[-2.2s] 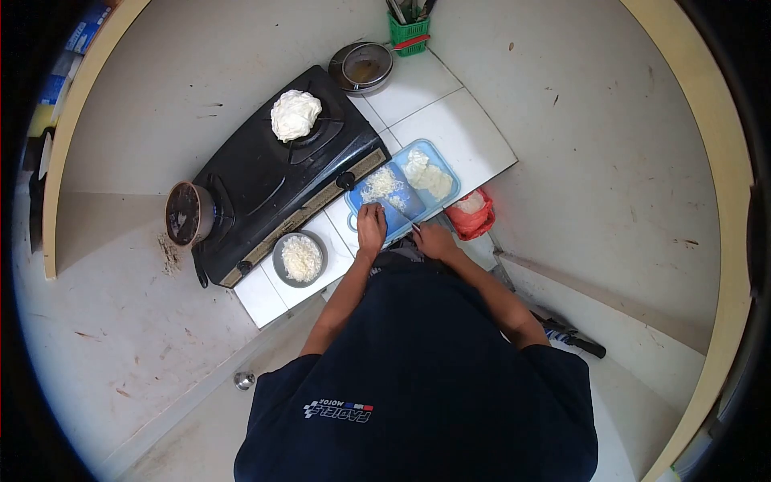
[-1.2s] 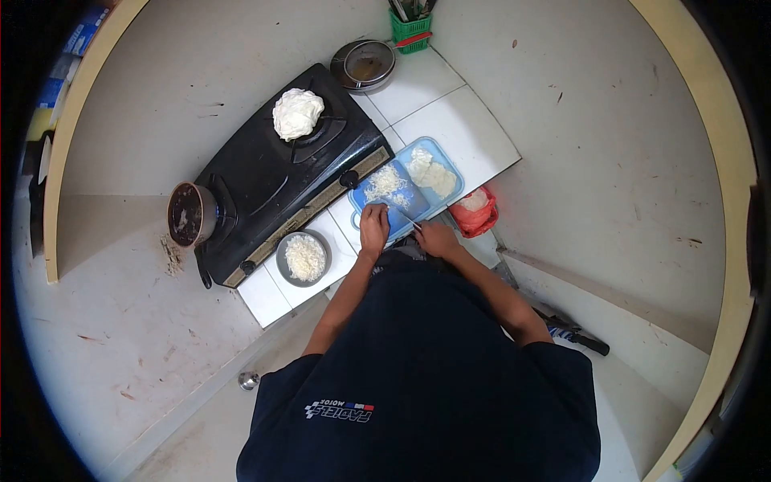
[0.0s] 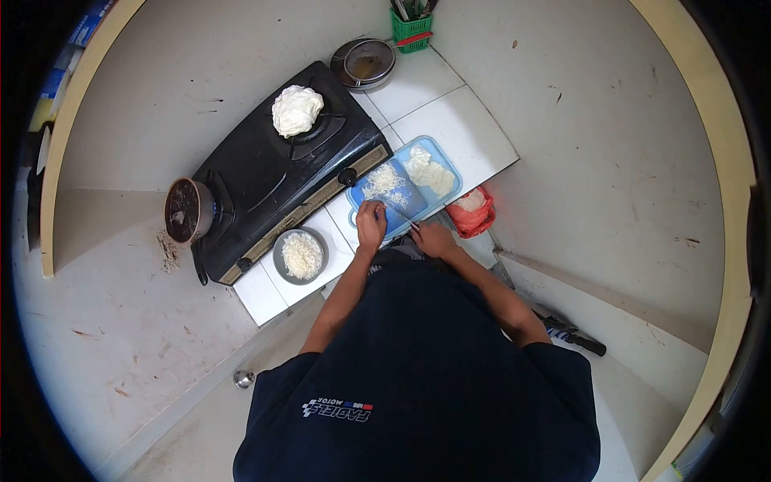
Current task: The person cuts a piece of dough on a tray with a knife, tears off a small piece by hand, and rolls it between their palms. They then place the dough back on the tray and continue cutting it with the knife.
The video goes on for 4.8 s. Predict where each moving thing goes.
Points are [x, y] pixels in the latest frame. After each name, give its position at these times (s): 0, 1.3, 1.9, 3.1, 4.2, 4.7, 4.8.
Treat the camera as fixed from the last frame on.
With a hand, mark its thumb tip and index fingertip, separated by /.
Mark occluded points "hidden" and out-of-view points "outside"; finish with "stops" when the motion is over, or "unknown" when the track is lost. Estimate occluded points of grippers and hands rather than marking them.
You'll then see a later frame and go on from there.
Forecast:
knife with dark red handle: [408, 221] [404, 221] [408, 220] [405, 220] [398, 189] [397, 191] [405, 193]
left hand: [380, 208]/[383, 206] [381, 209]/[382, 206] [381, 211]/[382, 208] [380, 217]/[381, 212] [362, 219]/[364, 211] [394, 219]/[399, 186] [389, 217]/[395, 186]
right hand: [412, 234]/[421, 229] [406, 232]/[415, 232] [412, 233]/[420, 231] [408, 231]/[417, 228] [409, 193]/[413, 181] [419, 200]/[417, 187] [428, 201]/[425, 190]

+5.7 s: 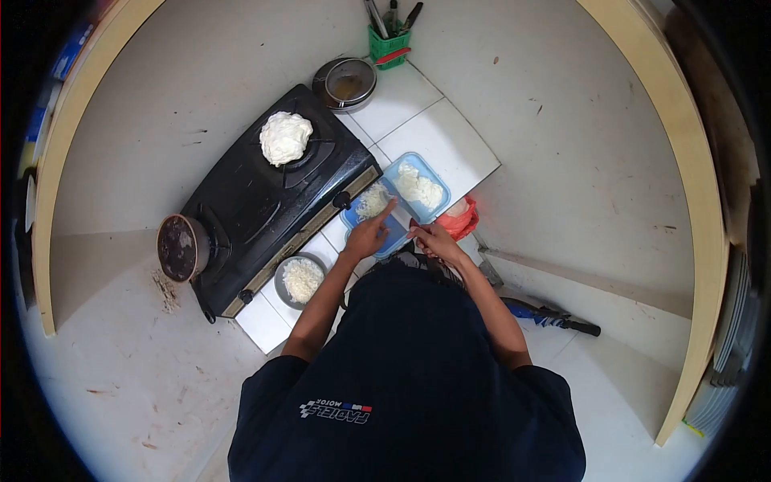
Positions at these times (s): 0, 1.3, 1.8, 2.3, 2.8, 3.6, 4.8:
knife with dark red handle: [406, 214] [428, 237] [465, 244] [468, 250] [458, 233] [432, 192] [432, 187]
thin white sheet of dough: [426, 192] [426, 192] [438, 197] [437, 199] [419, 179] [388, 201] [391, 216]
left hand: [387, 232]/[393, 198] [388, 201]/[398, 204] [434, 205]/[441, 186] [432, 205]/[440, 188] [419, 180]/[417, 177] [385, 205]/[379, 177] [391, 212]/[391, 201]
right hand: [412, 229]/[409, 240] [434, 250]/[438, 256] [467, 258]/[462, 268] [470, 261]/[464, 271] [457, 241]/[460, 245] [437, 208]/[440, 195] [400, 202]/[397, 200]

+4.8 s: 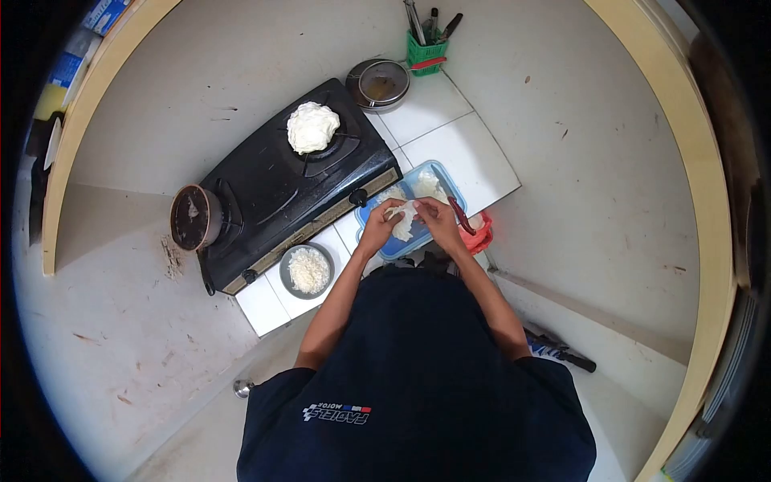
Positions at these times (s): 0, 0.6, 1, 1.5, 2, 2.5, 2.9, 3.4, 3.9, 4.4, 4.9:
thin white sheet of dough: [404, 219] [398, 235] [401, 239] [400, 231] [397, 227] stops
left hand: [405, 215]/[406, 205] [398, 221]/[401, 215] [405, 224]/[408, 221] [403, 217]/[406, 215] [400, 213]/[401, 209] [399, 213]/[401, 213] [399, 212]/[401, 211] [400, 217]/[401, 211] [399, 221]/[399, 213] [400, 218]/[400, 211] [398, 223]/[397, 218]
right hand: [415, 207]/[412, 205] [414, 227]/[409, 218] [415, 228]/[414, 223] [412, 218]/[413, 215] [408, 215]/[406, 215] [407, 217]/[408, 212] [407, 217]/[407, 213] [407, 220]/[407, 214] [412, 221]/[413, 213] [406, 223]/[411, 215] [406, 224]/[410, 221]

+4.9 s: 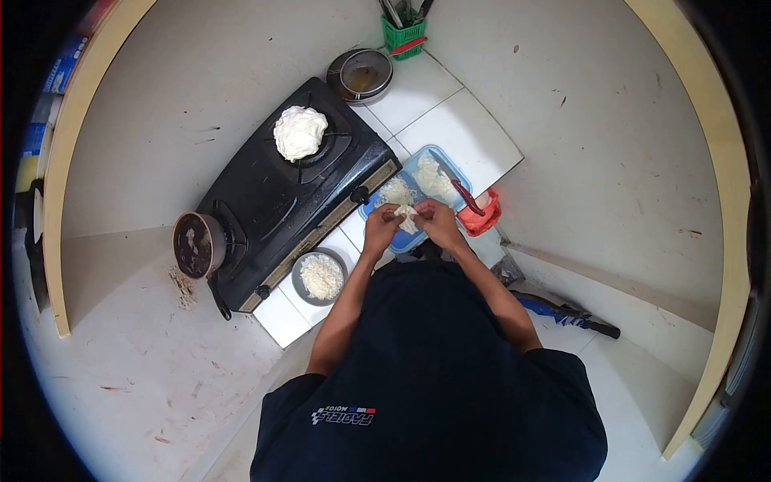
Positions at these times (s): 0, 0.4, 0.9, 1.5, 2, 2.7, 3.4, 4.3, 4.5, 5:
thin white sheet of dough: [407, 218] [408, 217] [405, 214] [405, 213] [441, 203] [441, 203] [419, 215] [410, 225] stops
torn white strip of dough: hidden hidden hidden hidden [408, 207] [428, 198] [426, 190] stops
left hand: [404, 216]/[403, 211] [406, 217]/[404, 213] [402, 216]/[404, 211] [404, 211]/[401, 214] [411, 199]/[406, 195] [432, 193]/[430, 186] [414, 209]/[416, 208] [410, 213]/[410, 215] stops
right hand: [413, 216]/[416, 212] [415, 216]/[416, 211] [416, 214]/[415, 210] [411, 208]/[411, 206] [440, 195]/[439, 194] [439, 206]/[443, 200] [421, 210]/[417, 212] [418, 211]/[415, 215] [416, 212]/[415, 216] [414, 217]/[415, 217]

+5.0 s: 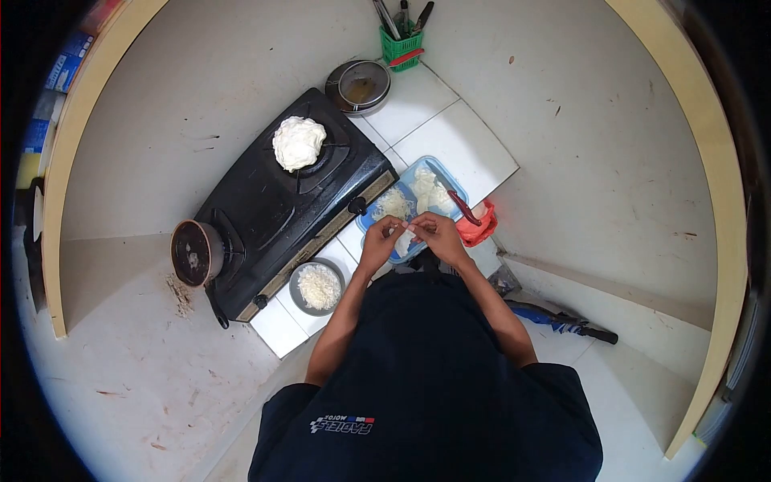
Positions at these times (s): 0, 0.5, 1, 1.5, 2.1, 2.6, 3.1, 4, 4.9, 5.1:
thin white sheet of dough: [405, 239] [407, 239] [409, 237] [414, 233] [413, 231] [413, 228] [406, 225] [415, 218] [406, 222] [393, 217]
left hand: [405, 227]/[405, 227] [408, 225]/[408, 223] [408, 225]/[409, 222] [408, 226]/[410, 224] [409, 227]/[410, 222] [410, 226]/[410, 219] [410, 225]/[407, 215] [401, 216]/[401, 208] [406, 223]/[401, 214] [394, 221]/[390, 212]
right hand: [411, 227]/[412, 227] [414, 226]/[414, 224] [413, 228]/[415, 222] [416, 227]/[417, 225] [416, 226]/[416, 224] [415, 227]/[414, 225] [416, 227]/[415, 223] [421, 223]/[422, 215] [417, 238]/[422, 221] [444, 211]/[450, 198]

